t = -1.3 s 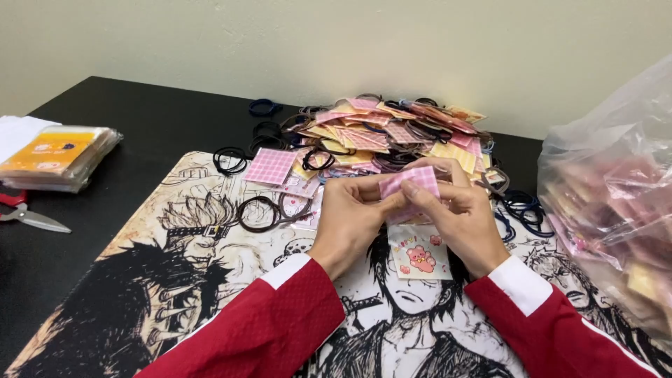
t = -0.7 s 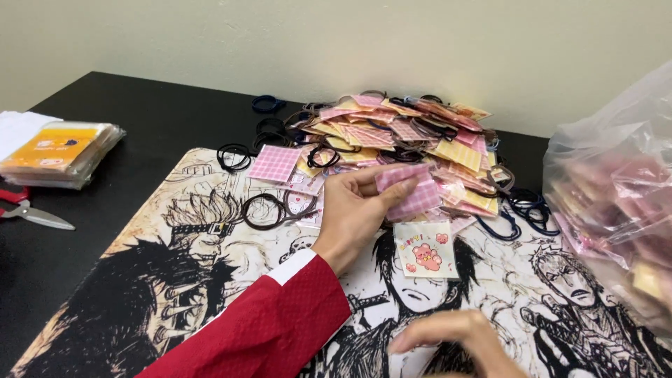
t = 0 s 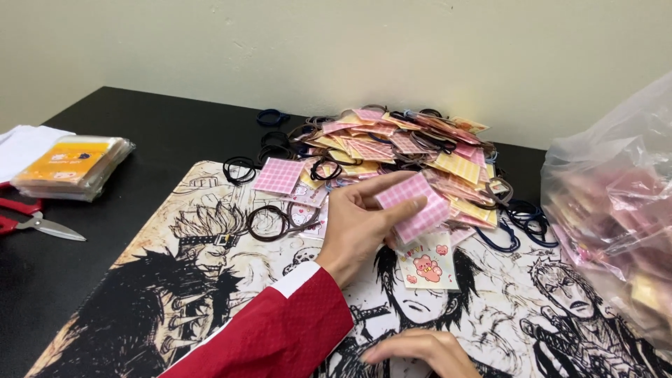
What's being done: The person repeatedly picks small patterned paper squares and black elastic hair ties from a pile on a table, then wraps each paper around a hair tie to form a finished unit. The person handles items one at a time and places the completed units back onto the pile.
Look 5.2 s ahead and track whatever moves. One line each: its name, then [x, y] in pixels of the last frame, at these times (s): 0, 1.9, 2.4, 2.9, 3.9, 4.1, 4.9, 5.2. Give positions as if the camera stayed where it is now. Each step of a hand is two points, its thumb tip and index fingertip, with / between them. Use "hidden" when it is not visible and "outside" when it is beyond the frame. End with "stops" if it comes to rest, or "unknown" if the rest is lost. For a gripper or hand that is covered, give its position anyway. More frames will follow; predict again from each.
pink checkered packet: [413, 207] [409, 205] [409, 208] [414, 208] [424, 211] stops
left hand: [421, 207]/[413, 176] [416, 189]/[419, 190] [424, 204]/[424, 193] [434, 221]/[431, 196] [438, 225]/[439, 200] [437, 226]/[439, 201] [424, 201]/[438, 198] [429, 202]/[433, 195]
right hand: outside/[361, 360] [423, 367]/[399, 343] [438, 221]/[435, 181] [434, 216]/[428, 184] [455, 204]/[448, 199] [452, 206]/[448, 199] stops

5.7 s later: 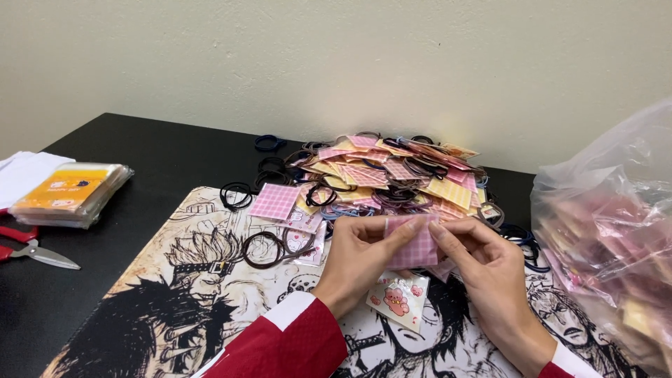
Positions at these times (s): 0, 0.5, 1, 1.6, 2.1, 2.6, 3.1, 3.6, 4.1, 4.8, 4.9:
pink checkered packet: [412, 242] [423, 236] [575, 150] [649, 160] [631, 150] hidden hidden hidden hidden hidden hidden
yellow checkered packet with pink bear print: [398, 299] [398, 299] [403, 272] [409, 244] [385, 233] [395, 221] [420, 212] [399, 188] [401, 210] [411, 208] [413, 212]
left hand: [420, 227]/[424, 222] [410, 210]/[431, 231] [422, 281]/[413, 282] [414, 247]/[415, 246] [378, 204]/[377, 203] [376, 188]/[382, 222] [392, 203]/[387, 230] [403, 210]/[419, 216] [415, 229]/[414, 204] [415, 231]/[417, 202] [415, 238]/[417, 210]
right hand: [436, 234]/[430, 228] [447, 227]/[450, 230] [621, 146]/[608, 133] [658, 156]/[653, 143] [638, 159]/[641, 144] outside [432, 214]/[433, 206] [405, 232]/[406, 215] [411, 225]/[410, 190] [415, 227]/[415, 201] [416, 228]/[416, 201]

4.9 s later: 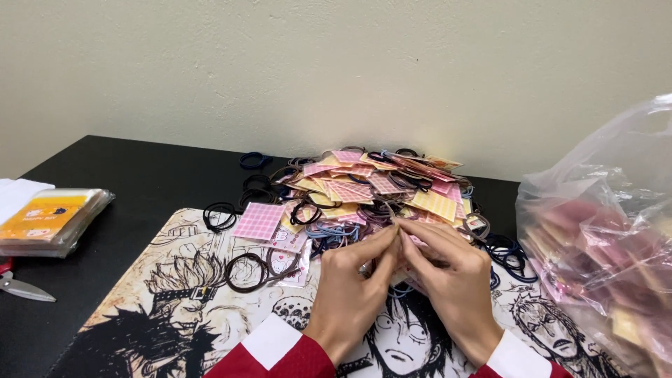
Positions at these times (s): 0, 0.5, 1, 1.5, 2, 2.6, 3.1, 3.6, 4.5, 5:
yellow checkered packet with pink bear print: [395, 231] [408, 248] [365, 237] [362, 242] [363, 245] [365, 243] [366, 249] [371, 249] [375, 252] [367, 245]
gray-brown hair tie: hidden hidden hidden [436, 248] [400, 225] [397, 242] [412, 237] [415, 237] [413, 239] [404, 242]
left hand: [400, 255]/[401, 227] [403, 256]/[410, 224] [383, 239]/[384, 218] [382, 242]/[386, 226] [386, 237]/[388, 231] [392, 243]/[394, 232] [394, 249]/[393, 236] [401, 255]/[395, 236] [407, 266]/[393, 240] [400, 248]/[395, 235]
right hand: [401, 245]/[400, 218] [424, 228]/[424, 211] [420, 234]/[412, 224] [433, 258]/[436, 253] [416, 229]/[420, 226] [387, 260]/[389, 221] [402, 246]/[400, 233] [403, 243]/[400, 235] [402, 246]/[402, 228] [399, 250]/[394, 230]

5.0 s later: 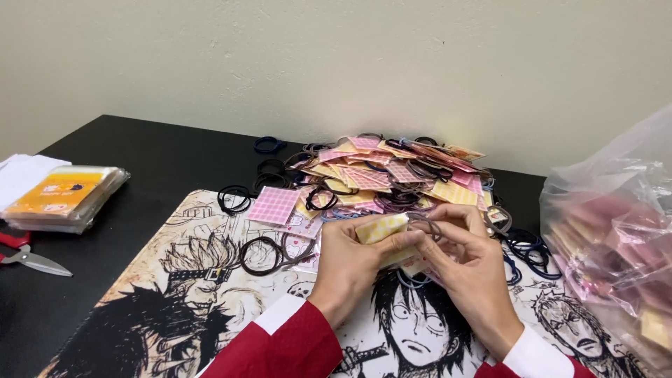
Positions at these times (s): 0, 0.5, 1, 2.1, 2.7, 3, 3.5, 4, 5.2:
yellow checkered packet with pink bear print: [384, 232] [391, 239] [387, 240] [411, 221] [420, 224] [427, 222] [415, 212] [415, 230] [414, 237]
left hand: [420, 237]/[415, 223] [413, 225]/[416, 226] [405, 208]/[414, 231] [413, 232]/[418, 222] [412, 224]/[427, 223] [414, 229]/[416, 220] [402, 222]/[405, 214] [430, 245]/[425, 217] [423, 245]/[421, 219]
right hand: [417, 239]/[413, 218] [416, 242]/[416, 221] [410, 241]/[402, 232] [422, 232]/[407, 226] [425, 229]/[404, 236] [432, 224]/[412, 227] [422, 234]/[415, 216] [436, 226]/[441, 205] [458, 208]/[432, 229]

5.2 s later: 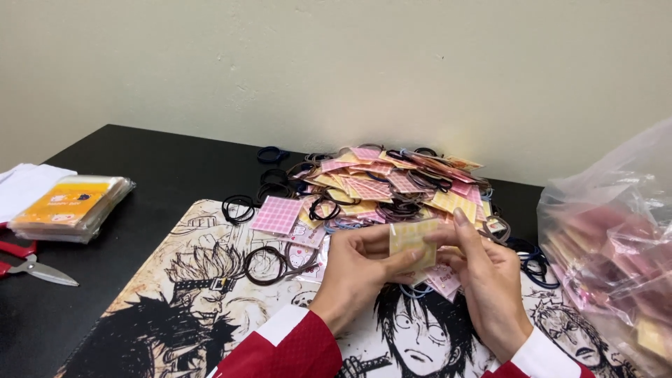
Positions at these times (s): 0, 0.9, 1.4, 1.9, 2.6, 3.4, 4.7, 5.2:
yellow checkered packet with pink bear print: [413, 246] [411, 243] [410, 245] [404, 246] [406, 240] [613, 259] hidden hidden
left hand: [422, 254]/[420, 228] [421, 246]/[420, 227] [415, 237]/[416, 226] [415, 239]/[414, 227] [402, 223]/[413, 224] [432, 278]/[424, 252] [411, 268]/[422, 259] [421, 253]/[430, 225]
right hand: [455, 218]/[430, 237] [439, 235]/[437, 226] [436, 236]/[437, 222] [432, 240]/[428, 230] [435, 235]/[429, 225] [628, 237]/[604, 237] [653, 127]/[653, 128] [428, 249]/[407, 230]

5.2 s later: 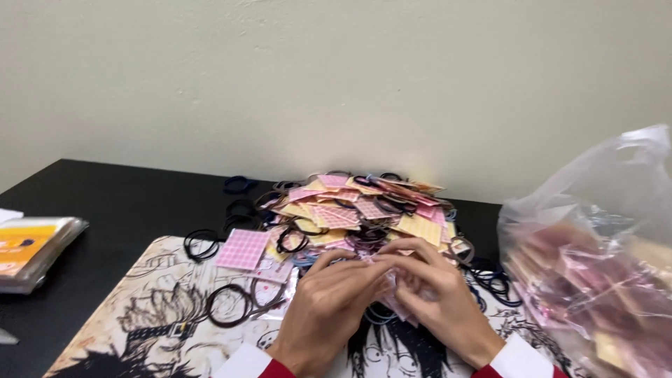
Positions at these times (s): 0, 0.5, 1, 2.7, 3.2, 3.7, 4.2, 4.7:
salmon checkered packet with rabbit print: [384, 275] [398, 242] [368, 249] [356, 266] [344, 260] [347, 262] [334, 265] [338, 263]
left hand: [389, 289]/[395, 261] [356, 252]/[350, 229] [366, 259]/[372, 248] [375, 267]/[380, 254] [366, 262]/[369, 246] [362, 267]/[367, 248] [362, 269]/[352, 246] [368, 266]/[354, 247]
right hand: [397, 282]/[376, 264] [420, 251]/[414, 239] [400, 274]/[385, 242] unknown

